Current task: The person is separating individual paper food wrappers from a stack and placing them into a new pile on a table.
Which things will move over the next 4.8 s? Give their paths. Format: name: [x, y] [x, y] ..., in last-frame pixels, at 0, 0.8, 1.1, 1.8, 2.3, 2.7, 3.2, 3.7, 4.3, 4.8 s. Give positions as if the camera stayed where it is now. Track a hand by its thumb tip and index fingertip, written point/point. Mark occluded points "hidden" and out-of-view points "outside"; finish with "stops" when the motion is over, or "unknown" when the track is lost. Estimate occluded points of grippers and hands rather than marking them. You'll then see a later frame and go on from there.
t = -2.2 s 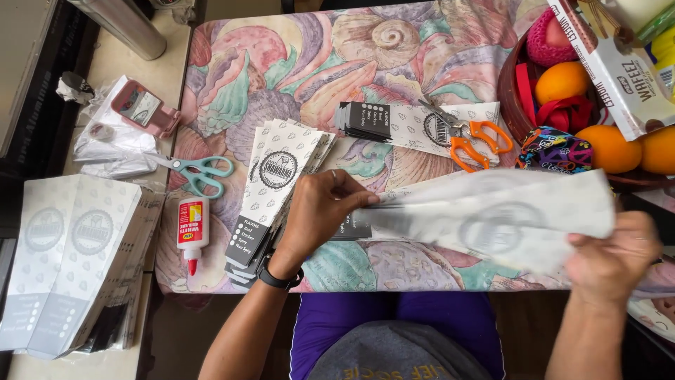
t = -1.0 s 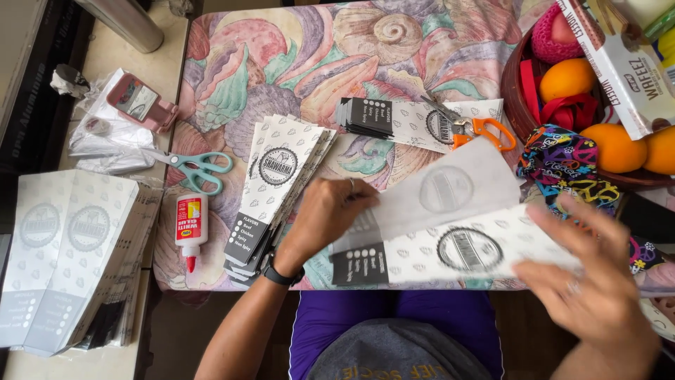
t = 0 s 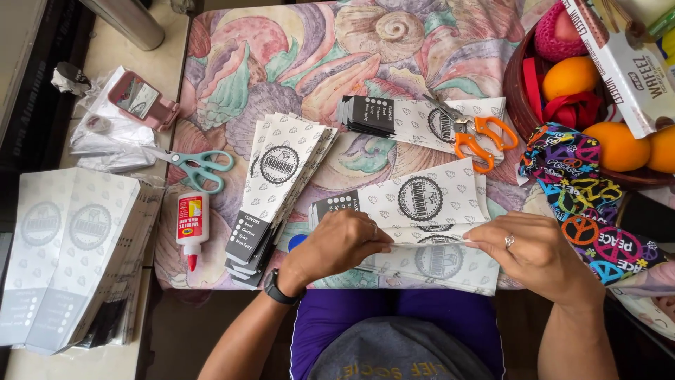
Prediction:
stack of printed paper wrappers: [422, 259] [420, 274] [440, 303] [420, 265] [415, 274] [414, 274] [414, 280] [446, 323] [426, 271] [420, 267]
printed paper wrapper: hidden [423, 246] [415, 209] [404, 203] [404, 203] [404, 203] [404, 203] hidden hidden hidden
printed paper wrapper: hidden hidden hidden hidden hidden hidden [427, 236] [413, 206] [407, 203] [407, 203]
left hand: [391, 249]/[389, 243] [407, 264]/[399, 256] [375, 186]/[369, 188] [397, 250]/[394, 242] [398, 259]/[387, 254] [400, 247]/[389, 251] [403, 256]/[385, 253] [372, 180]/[365, 178] [398, 244]/[390, 245] [404, 251]/[395, 248]
right hand: [471, 241]/[471, 237] [439, 256]/[449, 242] [478, 322]/[484, 321] [465, 243]/[470, 262] [437, 253]/[437, 238] [436, 248]/[451, 254] [447, 241]/[453, 254] [491, 351]/[490, 355] [478, 248]/[467, 264] [451, 241]/[456, 251]

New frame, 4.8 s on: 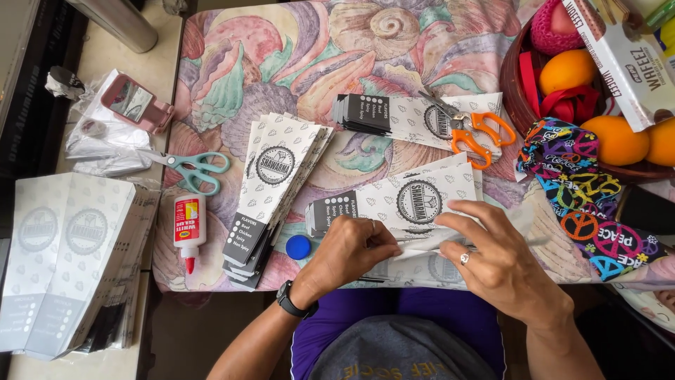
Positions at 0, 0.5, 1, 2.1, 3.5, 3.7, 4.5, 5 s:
stack of printed paper wrappers: [417, 267] [418, 278] [450, 325] [415, 251] [418, 258] [418, 262] [454, 188] [404, 211]
printed paper wrapper: hidden [430, 244] [414, 191] [408, 180] [408, 180] [408, 180] hidden hidden
printed paper wrapper: hidden hidden hidden hidden hidden [418, 239] [410, 224] hidden
left hand: [401, 251]/[392, 248] [406, 261]/[392, 254] [360, 173]/[357, 176] [394, 246]/[386, 243] [398, 242]/[390, 239] [401, 248]/[387, 245] [372, 220]/[373, 216] [376, 257]/[367, 178]
right hand: [447, 241]/[453, 252] [462, 243]/[453, 258] [489, 359]/[500, 370] [460, 249]/[454, 260] [434, 235]/[436, 230] [432, 242]/[436, 235] [482, 192]/[468, 196] [435, 260]/[401, 175]

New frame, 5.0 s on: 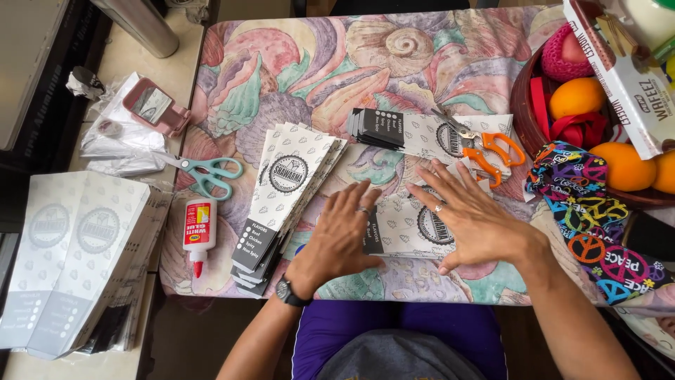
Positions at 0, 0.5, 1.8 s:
left hand: [383, 269]/[378, 191] [379, 252]/[385, 197] [395, 233]/[408, 209]
right hand: [441, 276]/[410, 190] [454, 255]/[409, 189] [464, 235]/[460, 214]

